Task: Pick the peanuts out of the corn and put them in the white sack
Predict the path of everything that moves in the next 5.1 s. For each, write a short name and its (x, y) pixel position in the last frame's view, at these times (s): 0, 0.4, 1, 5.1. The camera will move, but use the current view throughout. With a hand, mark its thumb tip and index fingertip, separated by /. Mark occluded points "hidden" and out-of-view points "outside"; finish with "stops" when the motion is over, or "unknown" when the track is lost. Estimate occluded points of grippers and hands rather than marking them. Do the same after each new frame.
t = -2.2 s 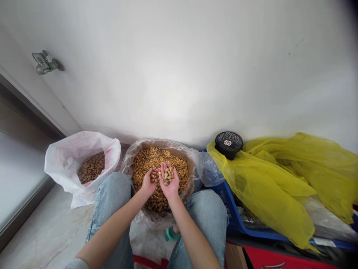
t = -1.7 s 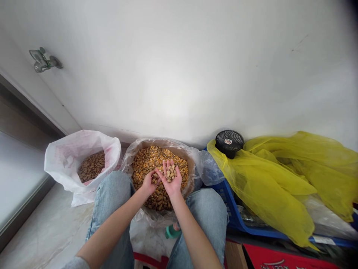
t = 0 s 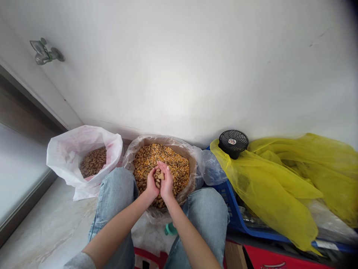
right hand: (168, 167)/(161, 162) (162, 168)/(161, 161) (175, 167)/(169, 164) (165, 192)/(161, 189)

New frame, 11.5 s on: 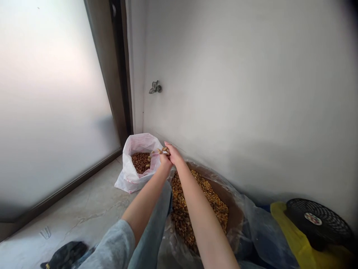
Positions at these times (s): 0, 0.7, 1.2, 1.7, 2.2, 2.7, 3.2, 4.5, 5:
handful of peanuts: hidden hidden hidden hidden hidden (199, 218) (197, 225) (204, 232) (200, 231)
left hand: (162, 151)/(167, 147) (184, 163)/(187, 163) (192, 223)/(192, 223) (184, 226)/(185, 226) (179, 220)/(182, 222) (180, 216)/(183, 214) (181, 214)/(185, 214) (187, 224)/(188, 214) (186, 220)/(189, 217)
right hand: (166, 145)/(163, 144) (218, 222)/(215, 220) (197, 230)/(190, 214) (189, 224)/(184, 210) (192, 216)/(190, 212) (203, 216)/(202, 210) (203, 220)/(198, 213) (211, 228)/(209, 222) (207, 226)/(205, 220)

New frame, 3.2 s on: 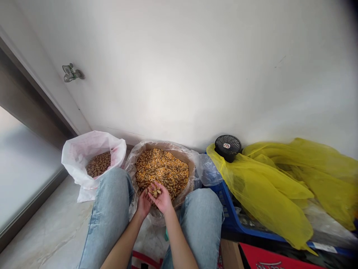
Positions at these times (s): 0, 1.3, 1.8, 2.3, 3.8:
handful of peanuts: (156, 191) (163, 193) (159, 194) (158, 193) (151, 197)
right hand: (159, 185)/(156, 182) (167, 187)/(165, 183) (164, 188)/(162, 184) (164, 187)/(161, 183) (173, 187)/(169, 184)

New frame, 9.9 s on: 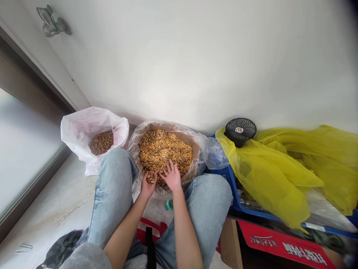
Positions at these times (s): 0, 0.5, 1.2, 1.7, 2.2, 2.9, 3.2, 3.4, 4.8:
right hand: (175, 165)/(171, 161) (188, 166)/(187, 162) (185, 162)/(184, 160) (176, 157)/(174, 155) (163, 165)/(161, 162) (185, 160)/(186, 159) (184, 151)/(186, 151) (181, 149)/(182, 148) (162, 161)/(160, 157)

